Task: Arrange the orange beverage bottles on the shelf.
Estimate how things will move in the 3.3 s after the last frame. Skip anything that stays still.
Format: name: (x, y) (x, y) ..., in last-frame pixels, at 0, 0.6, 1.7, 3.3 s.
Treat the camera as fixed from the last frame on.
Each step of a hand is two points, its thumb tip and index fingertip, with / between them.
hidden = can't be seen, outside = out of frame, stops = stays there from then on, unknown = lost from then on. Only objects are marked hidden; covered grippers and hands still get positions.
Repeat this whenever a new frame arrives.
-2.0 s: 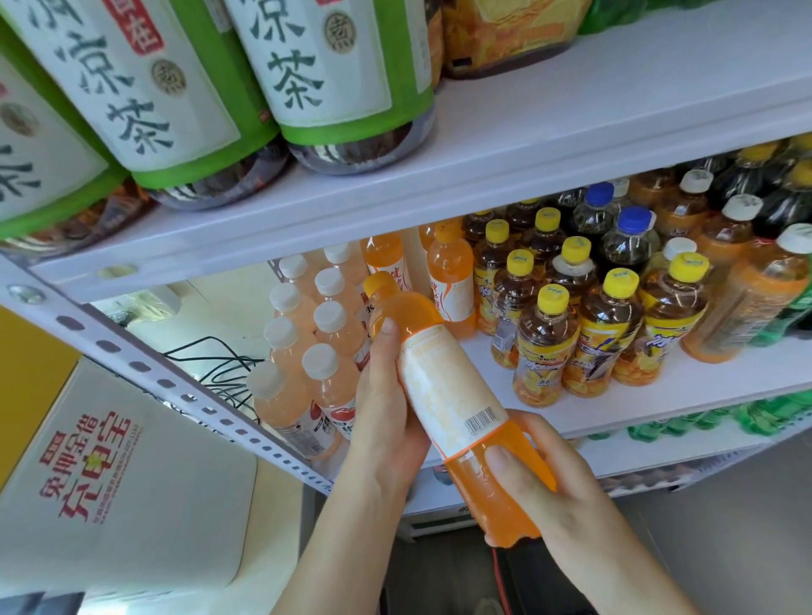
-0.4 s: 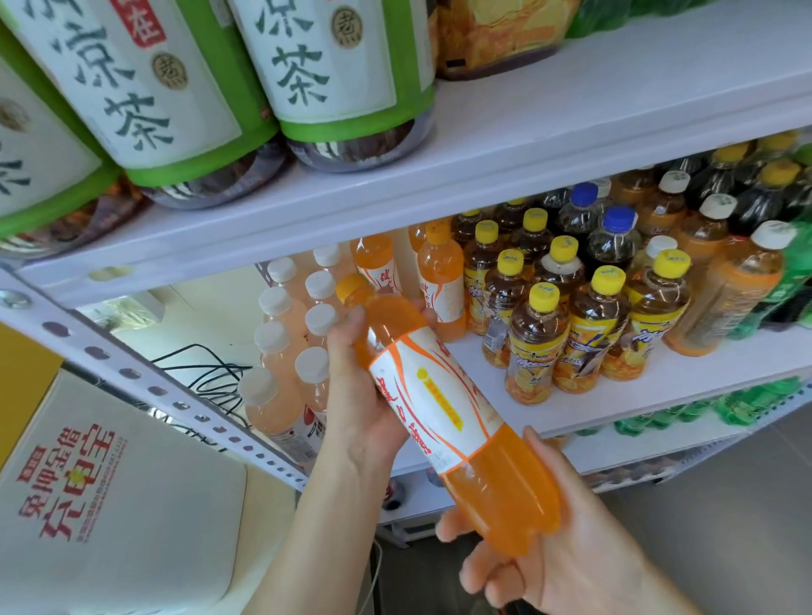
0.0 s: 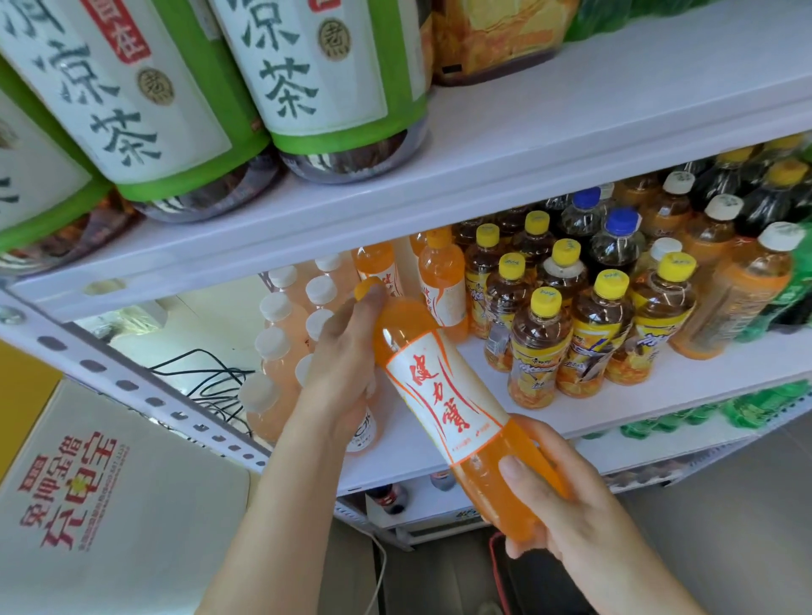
orange soda bottle with white label: (454, 408) (439, 386) (388, 308) (394, 304)
orange soda bottle with white label: (444, 284) (444, 284) (444, 284) (579, 486)
left hand: (383, 278)/(401, 292) (393, 298)/(390, 305) (381, 262)/(354, 252) (499, 430)/(499, 421)

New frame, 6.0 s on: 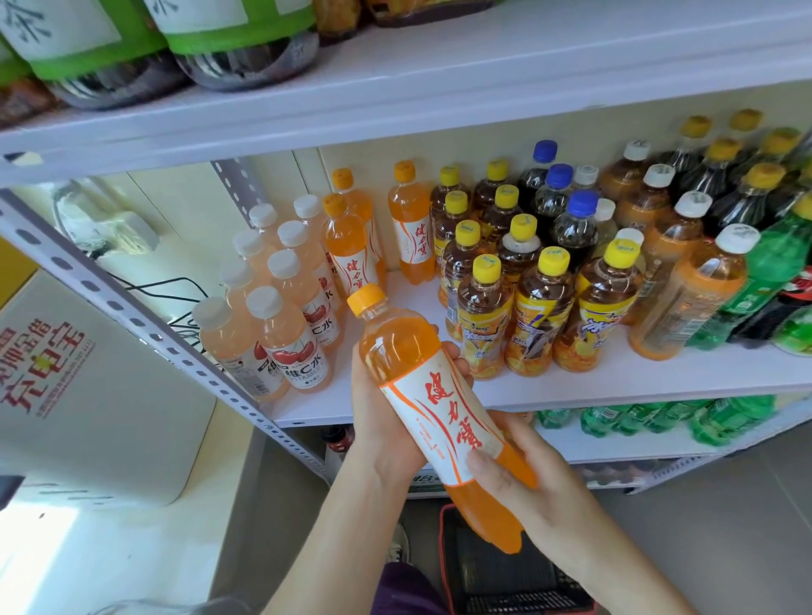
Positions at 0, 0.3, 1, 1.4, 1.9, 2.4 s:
orange soda bottle with white label: (438, 412) (442, 402) (381, 328) (347, 292) (361, 295) (362, 296)
right hand: (477, 458)/(465, 414) (470, 462)/(469, 406) (433, 371)/(434, 334) (487, 297)/(490, 253) (483, 297)/(482, 261) (494, 330)/(503, 283)

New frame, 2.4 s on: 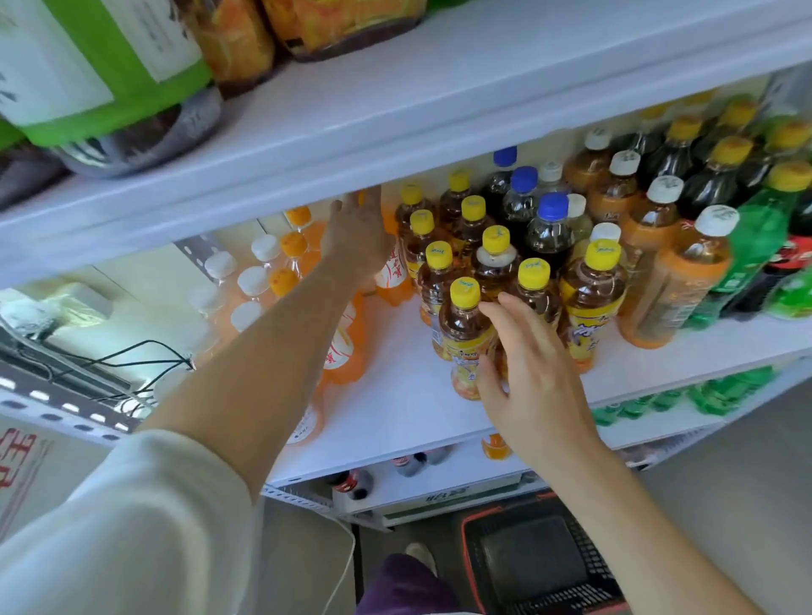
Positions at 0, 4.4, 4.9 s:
orange soda bottle with white label: (387, 260) (425, 571) (381, 519)
left hand: (385, 234)/(373, 185) (370, 356)/(400, 351) (286, 370)/(313, 383)
right hand: (485, 358)/(486, 307) (488, 580)/(454, 495) unknown

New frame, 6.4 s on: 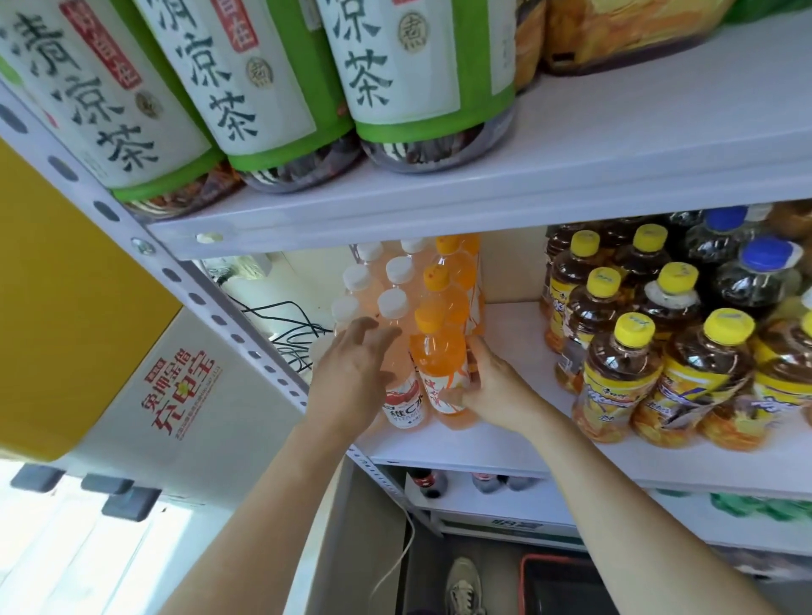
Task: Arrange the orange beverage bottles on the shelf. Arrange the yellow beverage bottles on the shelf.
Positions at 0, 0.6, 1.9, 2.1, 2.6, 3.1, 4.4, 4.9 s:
orange soda bottle with white label: (443, 368) (484, 391) stops
yellow-capped iced tea bottle: (617, 379) (617, 379) (661, 492) (678, 467) (684, 460) (667, 466) (654, 466) (647, 452)
left hand: (391, 375)/(396, 324) (454, 372)/(464, 362) (573, 328)/(567, 350) (622, 375)/(599, 368) (694, 401)/(668, 382) (696, 384)/(674, 360) (639, 355)/(612, 334) (636, 342)/(608, 327)
right hand: (435, 392)/(446, 340) (540, 440)/(531, 431) outside/(727, 554) outside/(776, 535) outside/(795, 518) outside/(737, 522) outside/(746, 523) outside/(748, 487)

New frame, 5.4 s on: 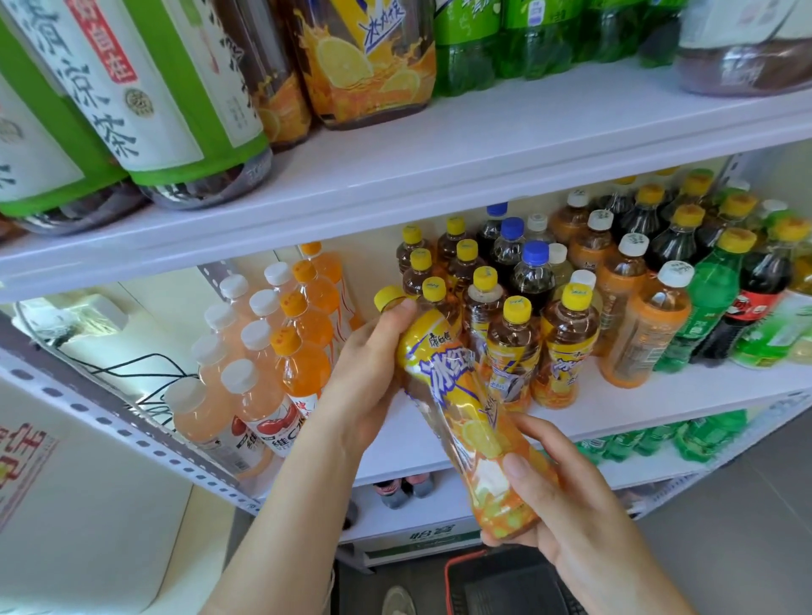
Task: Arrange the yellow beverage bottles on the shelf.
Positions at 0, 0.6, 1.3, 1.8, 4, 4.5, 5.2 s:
yellow-capped iced tea bottle: (463, 412) (447, 395) (367, 307) (369, 299) (371, 281) stops
yellow-capped iced tea bottle: (440, 306) (440, 306) (433, 332) (428, 330) (512, 429) (516, 429) (516, 419)
left hand: (415, 304)/(430, 318) (394, 288)/(396, 318) (361, 272)/(351, 261) (356, 257)/(358, 261) (452, 323)/(479, 320) (438, 312)/(481, 320) (454, 313)/(473, 321)
right hand: (495, 496)/(483, 429) (455, 461)/(476, 397) (437, 350)/(442, 301) (423, 328)/(426, 272) unknown

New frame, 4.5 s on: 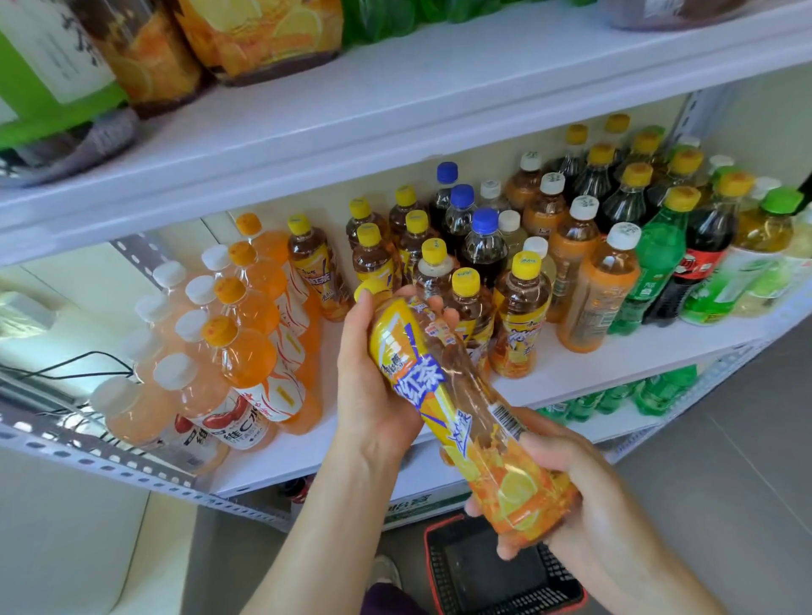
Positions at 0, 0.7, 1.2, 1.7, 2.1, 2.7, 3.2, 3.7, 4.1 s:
yellow-capped iced tea bottle: (457, 408) (443, 403) (437, 419) (428, 404) (429, 396) (417, 389) (388, 373) (349, 350) (330, 340)
left hand: (373, 290)/(421, 296) (385, 290)/(408, 298) (362, 288)/(401, 284) (363, 304)/(377, 287) (395, 319)/(381, 281) (339, 294)/(358, 297) (310, 272)/(330, 276) (289, 272)/(284, 287) (299, 277)/(287, 288)

